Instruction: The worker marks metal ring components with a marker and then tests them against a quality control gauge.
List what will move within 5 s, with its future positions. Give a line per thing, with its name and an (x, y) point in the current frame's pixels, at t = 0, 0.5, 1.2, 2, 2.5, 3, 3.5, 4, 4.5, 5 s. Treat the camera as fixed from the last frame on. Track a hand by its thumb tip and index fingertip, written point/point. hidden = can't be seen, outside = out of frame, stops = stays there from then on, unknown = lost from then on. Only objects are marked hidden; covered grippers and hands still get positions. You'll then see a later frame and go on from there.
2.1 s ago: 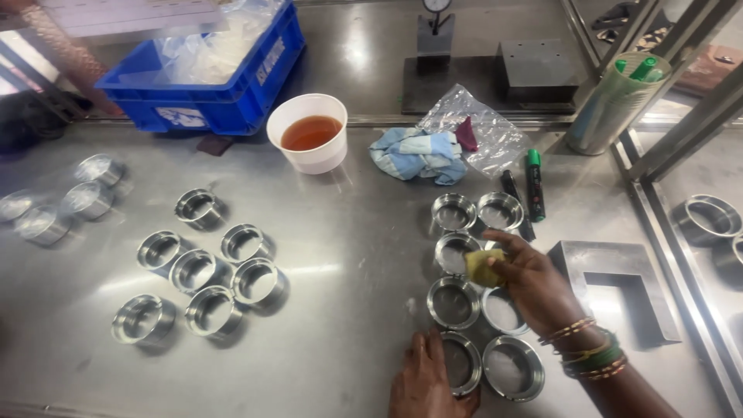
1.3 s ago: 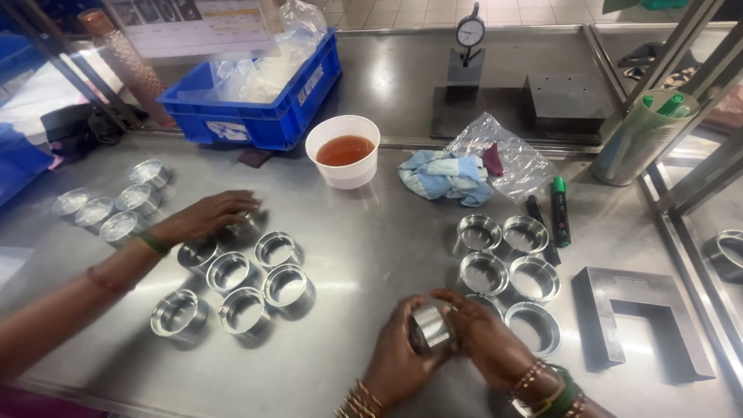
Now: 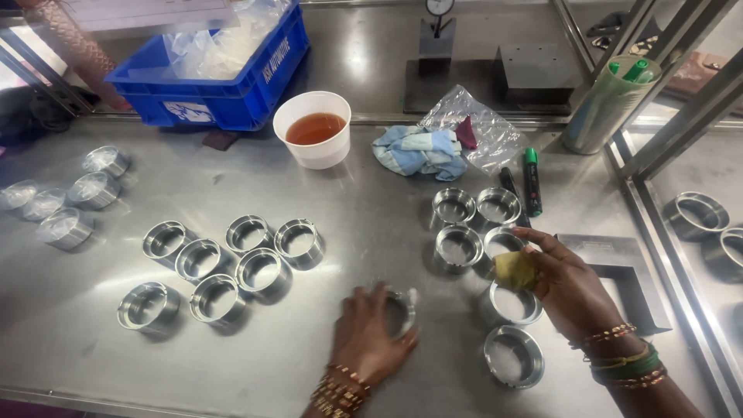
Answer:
yellow-green pad: (515, 271) (526, 273) (540, 276) (486, 262) (500, 262) (516, 262) (471, 280) (427, 298) (582, 262) (512, 282)
metal ring: (298, 243) (298, 243) (289, 237) (198, 210) stops
metal ring: (395, 315) (402, 326) (325, 258) (235, 210) stops
metal ring: (459, 247) (459, 247) (459, 247) (441, 257) (397, 305) (262, 226) stops
metal ring: (453, 208) (453, 208) (453, 208) (453, 208) (453, 208) (453, 208) (455, 276) (398, 298) (238, 281) (238, 281)
metal ring: (512, 301) (512, 301) (512, 301) (512, 301) (512, 301) (512, 301) (512, 301) (512, 301) (530, 307) (450, 315)
left hand: (423, 340)/(394, 284) (413, 329)/(389, 300) (346, 279)/(326, 235) (456, 288)/(424, 242) (410, 304)/(383, 285) (392, 255)/(370, 206) (442, 298)/(452, 253) (412, 320)/(389, 273) (551, 334)/(487, 289) (447, 329)/(440, 286)
right hand: (532, 247)/(507, 235) (414, 289)/(395, 284) (553, 262)/(541, 246) (495, 252)/(489, 237) (405, 271)/(385, 278) (525, 245)/(509, 238) (468, 252)/(448, 245) (429, 272)/(411, 266) (603, 240)/(578, 230) (451, 275)/(425, 268)

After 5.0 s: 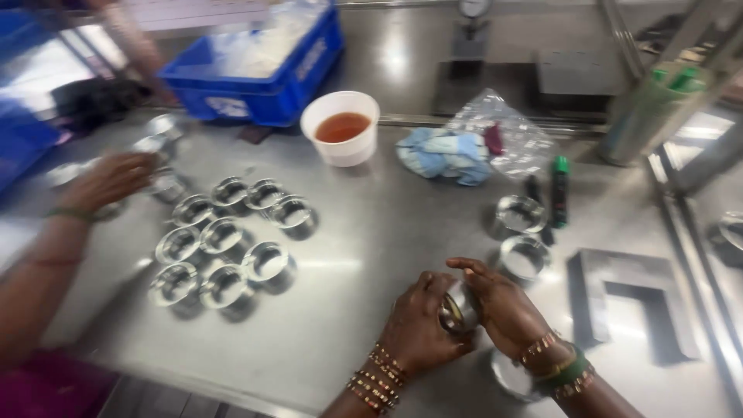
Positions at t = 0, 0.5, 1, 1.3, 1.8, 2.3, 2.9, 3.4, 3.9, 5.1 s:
yellow-green pad: (534, 285) (464, 298) (616, 269) (546, 286) (576, 275) (608, 263) (585, 279) (566, 292) hidden (335, 178)
metal ring: (460, 307) (425, 283) (307, 242) (307, 242) (307, 242) (307, 242) (307, 242) (307, 242) (307, 242) (266, 240)
metal ring: (524, 257) (524, 257) (531, 257) (511, 278) (452, 281) (326, 203) stops
metal ring: (519, 215) (519, 215) (519, 215) (519, 215) (519, 215) (523, 216) (463, 294) (317, 287) (271, 283) (271, 283)
metal ring: (517, 372) (517, 372) (517, 372) (517, 372) (517, 372) (517, 372) (517, 372) (517, 372) (489, 316) (323, 254)
left hand: (461, 325)/(457, 282) (439, 295)/(422, 263) (556, 290)/(510, 231) (517, 313)/(514, 253) (469, 299)/(444, 259) (536, 243)/(511, 192) (473, 294)/(442, 278) (401, 339)/(398, 285) (476, 356)/(495, 306) (345, 270)/(325, 220)
right hand: (470, 272)/(445, 264) (478, 272)/(460, 258) (640, 265)/(619, 250) (561, 275)/(544, 264) (479, 264)/(458, 257) (625, 257)/(611, 241) (476, 259)/(457, 254) (577, 272)/(557, 256) (512, 310)/(498, 291) (342, 181)/(339, 169)

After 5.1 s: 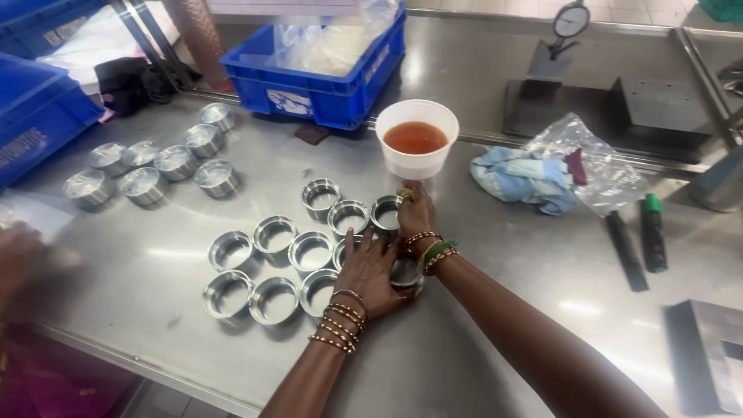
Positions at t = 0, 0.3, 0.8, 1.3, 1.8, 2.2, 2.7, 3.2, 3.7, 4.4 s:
yellow-green pad: (405, 193) (365, 172) (475, 228) stops
light blue cloth: (524, 179) (524, 179) (535, 177) (461, 266) (483, 256) (499, 249) (559, 188) (566, 193) stops
metal ring: (348, 217) (306, 194) (273, 175) hidden hidden hidden hidden hidden (318, 195) hidden
metal ring: (311, 252) (277, 222) (235, 209) hidden hidden hidden hidden hidden hidden hidden
metal ring: (348, 253) (310, 222) (268, 204) hidden hidden hidden hidden hidden (314, 223) hidden
metal ring: (389, 214) (348, 192) (327, 176) stops
metal ring: (322, 293) (286, 260) (245, 241) (245, 241) (245, 241) (245, 241) (245, 241) (245, 241) (245, 241) hidden
metal ring: (404, 274) (358, 239) (321, 203) hidden hidden hidden hidden hidden (378, 226) (378, 226)
metal ring: outside outside outside outside outside outside outside outside (637, 389) (542, 247)
left hand: (418, 292)/(397, 236) (372, 258)/(355, 217) (333, 227)/(315, 188) (414, 285)/(384, 236) unknown
right hand: (408, 197)/(405, 183) (367, 173)/(363, 167) (501, 188)/(518, 155) (459, 257)/(446, 268) outside outside outside outside outside outside

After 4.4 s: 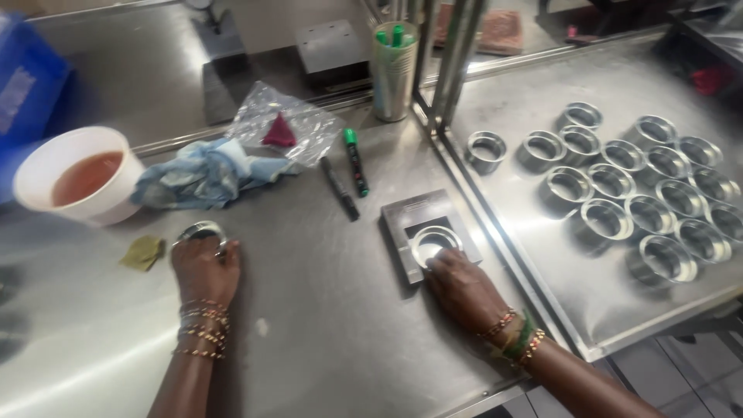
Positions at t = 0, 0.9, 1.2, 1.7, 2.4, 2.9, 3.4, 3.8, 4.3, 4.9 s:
metal ring: (202, 240) (196, 251) (196, 251) (196, 251) (196, 251) (196, 251) (180, 250) (173, 244) (186, 243) (186, 243)
metal ring: (434, 247) (442, 304) (305, 267) (280, 249) (280, 249) (280, 249) (244, 223) stops
metal ring: (485, 150) (510, 211) (445, 273) (430, 249) (347, 318) (242, 298) (201, 291) stops
metal ring: (567, 186) (567, 186) (567, 186) (567, 186) (456, 282) (444, 249) (429, 244) (425, 244) (425, 244) (441, 249)
metal ring: (542, 149) (542, 149) (542, 149) (542, 149) (542, 149) (542, 149) (542, 149) (542, 149) (522, 165) (518, 269)
left hand: (235, 244)/(218, 243) (471, 319)/(453, 310) (344, 277)/(318, 277) (458, 273)/(440, 257) (380, 336)/(365, 330) (287, 292)/(260, 282) (271, 245)/(226, 214) (252, 242)/(208, 210) (307, 236)/(271, 208) (471, 282)/(453, 274)
right hand: (427, 275)/(435, 280) (506, 238)/(502, 228) (446, 305)/(442, 300) (472, 249)/(463, 232) (462, 309)/(457, 299) (439, 272)/(440, 275) (422, 272)/(422, 268) (525, 202)/(537, 181) (504, 179)/(510, 177) (517, 302)/(516, 288)

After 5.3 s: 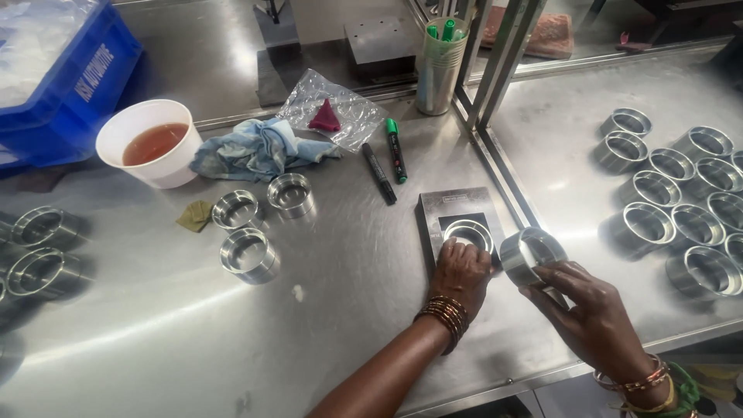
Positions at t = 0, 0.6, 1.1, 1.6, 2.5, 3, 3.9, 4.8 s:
U-shaped metal gauge: (460, 218) (460, 218) (461, 216) (453, 176) (452, 187) stops
metal ring: (467, 242) (400, 306) (316, 254) (316, 254) (309, 250) (285, 229) stops
metal ring: (533, 257) (487, 284) (466, 242) (461, 200) (363, 229) (328, 190) stops
metal ring: (646, 225) (646, 225) (646, 225) (646, 225) (523, 235) (461, 206) (465, 220) (338, 222)
metal ring: (655, 189) (655, 189) (655, 189) (655, 189) (655, 189) (655, 189) (611, 199) (458, 212)
left hand: (486, 263)/(479, 264) (429, 332)/(417, 321) (456, 244)/(423, 215) (440, 200)/(422, 176) (378, 253)/(369, 237) (341, 214)/(321, 197) (493, 238)/(476, 232) (407, 235)/(386, 219)
right hand: (529, 295)/(524, 276) (487, 323)/(478, 311) (468, 277)/(457, 267) (457, 230)/(452, 225) (527, 268)/(519, 258) (452, 235)/(453, 238) (585, 217)/(585, 219) (537, 222)/(530, 201)

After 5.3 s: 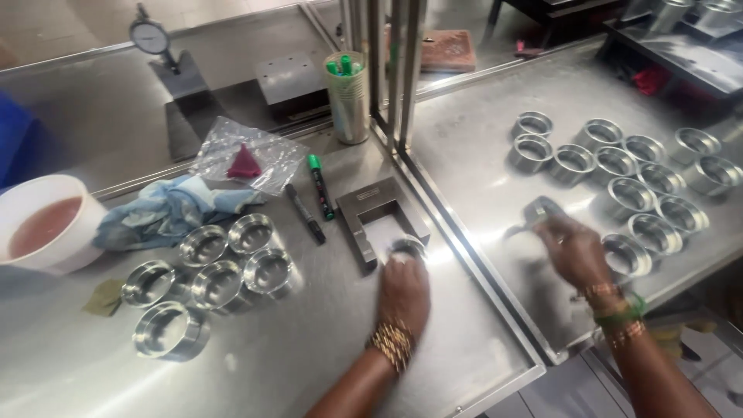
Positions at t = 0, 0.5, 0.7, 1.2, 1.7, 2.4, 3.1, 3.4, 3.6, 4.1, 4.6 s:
metal ring: (406, 252) (236, 353) (208, 363) (188, 362) (177, 358) stops
metal ring: (543, 216) (390, 247) (393, 231) (383, 238) (385, 231) (261, 333) (267, 338) (237, 338) (237, 338) (237, 338) (239, 324)
metal ring: (623, 255) (623, 255) (623, 255) (620, 256) (517, 248) (388, 256) (392, 249) (382, 241) (397, 254) (304, 320) (296, 301)
metal ring: (572, 161) (572, 161) (572, 161) (572, 161) (572, 161) (572, 161) (582, 167) (551, 193) (526, 238) (394, 279) (382, 246)
left hand: (418, 274)/(416, 267) (270, 374)/(260, 356) (241, 379)/(224, 364) (240, 340)/(177, 303) (421, 248)/(401, 246) (292, 357)/(272, 345) (307, 337)/(278, 302) (424, 272)/(393, 240) (425, 269)/(409, 264) (332, 340)/(322, 330) (324, 327)/(281, 285)
right hand: (539, 234)/(540, 234) (386, 273)/(390, 276) (387, 257)/(393, 263) (576, 267)/(605, 245) (508, 274)/(506, 269) (385, 286)/(393, 291) (535, 177)/(559, 152) (533, 208)/(540, 196) (523, 256)/(522, 250) (406, 299)/(404, 299) (385, 268)/(392, 268)

